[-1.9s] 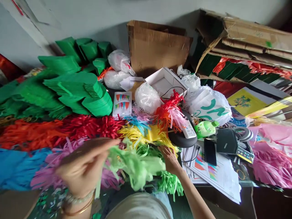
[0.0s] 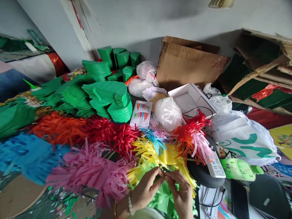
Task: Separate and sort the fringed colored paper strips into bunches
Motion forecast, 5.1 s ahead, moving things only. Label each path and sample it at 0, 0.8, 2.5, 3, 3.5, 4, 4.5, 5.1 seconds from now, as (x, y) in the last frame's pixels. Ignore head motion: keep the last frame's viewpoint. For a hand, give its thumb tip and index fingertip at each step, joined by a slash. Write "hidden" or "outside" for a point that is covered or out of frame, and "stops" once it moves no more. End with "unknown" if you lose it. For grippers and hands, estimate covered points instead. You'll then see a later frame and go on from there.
light green fringed paper strip: (162, 186) (116, 185) (65, 181) (65, 189) (126, 212) outside outside (177, 199)
left hand: (164, 178)/(164, 179) (134, 176)/(138, 179) (89, 162)/(95, 162) (98, 171)/(102, 174) (140, 191)/(141, 194) (164, 205)/(166, 211) (165, 198)/(165, 200) (166, 189)/(168, 191)
right hand: (168, 177)/(164, 175) (135, 175)/(134, 176) (102, 142)/(101, 140) (110, 167)/(113, 167) (146, 193)/(145, 193) (170, 209)/(168, 211) (173, 204)/(172, 202) (173, 192)/(172, 191)

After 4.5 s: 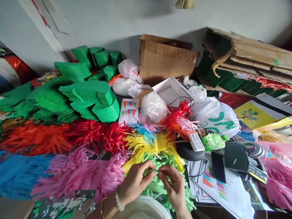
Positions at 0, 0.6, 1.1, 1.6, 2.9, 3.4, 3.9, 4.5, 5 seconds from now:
light green fringed paper strip: (156, 176) (157, 170) (157, 169) (157, 168) (152, 144) (158, 136) stops
left hand: (153, 171)/(154, 173) (154, 164)/(156, 166) (156, 161)/(156, 164) (156, 162)/(157, 164) (152, 143)/(150, 143) (150, 115)/(146, 119) (149, 109)/(149, 114) (148, 100)/(149, 105) (152, 123)/(150, 132)
right hand: (160, 173)/(159, 173) (160, 165)/(159, 164) (161, 165)/(160, 161) (163, 164)/(160, 165) (164, 135)/(163, 137) (157, 118)/(158, 115) (158, 114)/(155, 109) (175, 96)/(172, 100) (171, 131)/(170, 131)

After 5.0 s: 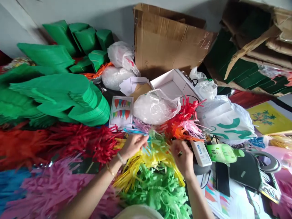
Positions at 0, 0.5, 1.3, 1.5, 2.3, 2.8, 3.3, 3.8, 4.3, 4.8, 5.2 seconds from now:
light green fringed paper strip: hidden hidden hidden (156, 191) (160, 194) (157, 193) (160, 193) (161, 193) (159, 188) (162, 185) (159, 184)
left hand: (149, 137)/(146, 147) (155, 205)/(160, 199) (147, 194)/(155, 180) (146, 195)/(151, 181) (155, 195)/(159, 191) (150, 218)/(153, 188) (156, 210)/(158, 198) (153, 202)/(158, 201) (150, 182)/(151, 181) (159, 197)/(164, 192) (153, 192)/(159, 186)
right hand: (173, 146)/(173, 145) (160, 218)/(156, 213) (159, 208)/(153, 191) (162, 200)/(166, 183) (172, 195)/(165, 185) (166, 215)/(159, 197) (168, 212)/(161, 205) (166, 209)/(164, 206) (171, 184)/(170, 187) (170, 181)/(170, 183) (165, 196)/(160, 185)

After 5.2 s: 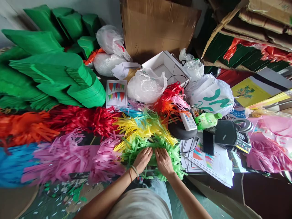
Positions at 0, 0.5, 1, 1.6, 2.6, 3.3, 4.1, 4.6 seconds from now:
left hand: (148, 155)/(154, 151) (146, 146)/(148, 147) (151, 149)/(156, 147) (150, 151)/(154, 147) (147, 143)/(151, 143) (152, 145)/(153, 146) (151, 146)/(154, 147) (151, 144)/(152, 146)
right hand: (158, 157)/(154, 150) (163, 146)/(163, 149) (161, 145)/(161, 147) (159, 150)/(156, 148) (161, 146)/(159, 144) (157, 147)/(154, 147) stops

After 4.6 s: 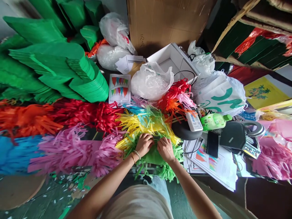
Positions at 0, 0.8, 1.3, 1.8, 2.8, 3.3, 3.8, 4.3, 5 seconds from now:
light green fringed paper strip: (156, 146) (157, 145) (158, 147) (153, 141) (117, 149) (139, 145) (140, 141) (141, 142) (140, 132)
left hand: (153, 143)/(155, 144) (152, 144)/(156, 145) (154, 138)/(159, 137) (143, 132)/(146, 133) (126, 149)/(142, 143) (136, 132)/(146, 131) (140, 131)/(142, 130) (140, 134)/(143, 134) (139, 121)/(143, 124)
right hand: (158, 144)/(158, 145) (160, 145)/(160, 146) (162, 150)/(163, 141) (161, 152)/(161, 138) (149, 194)/(151, 196) (146, 135)/(144, 137) (143, 132)/(141, 132) (144, 130)/(140, 129) (144, 116)/(140, 116)

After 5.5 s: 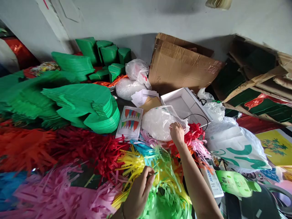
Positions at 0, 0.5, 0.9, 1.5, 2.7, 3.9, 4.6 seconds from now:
light green fringed paper strip: (162, 160) (162, 160) (162, 160) (162, 160) (162, 160) (161, 155) (160, 145)
light green fringed paper strip: (157, 198) (163, 209) outside outside (235, 166) (162, 166) (165, 147)
left hand: (154, 176)/(155, 176) (158, 184)/(159, 185) (163, 203)/(164, 203) (164, 208)/(168, 206) (163, 184)/(166, 183) (153, 167)/(158, 168) (147, 142)/(150, 137)
right hand: (172, 127)/(169, 126) (166, 185)/(163, 183) (173, 204)/(171, 201) (171, 209)/(172, 206) (251, 156)/(246, 154) (169, 167)/(166, 162) (179, 152)/(177, 145)

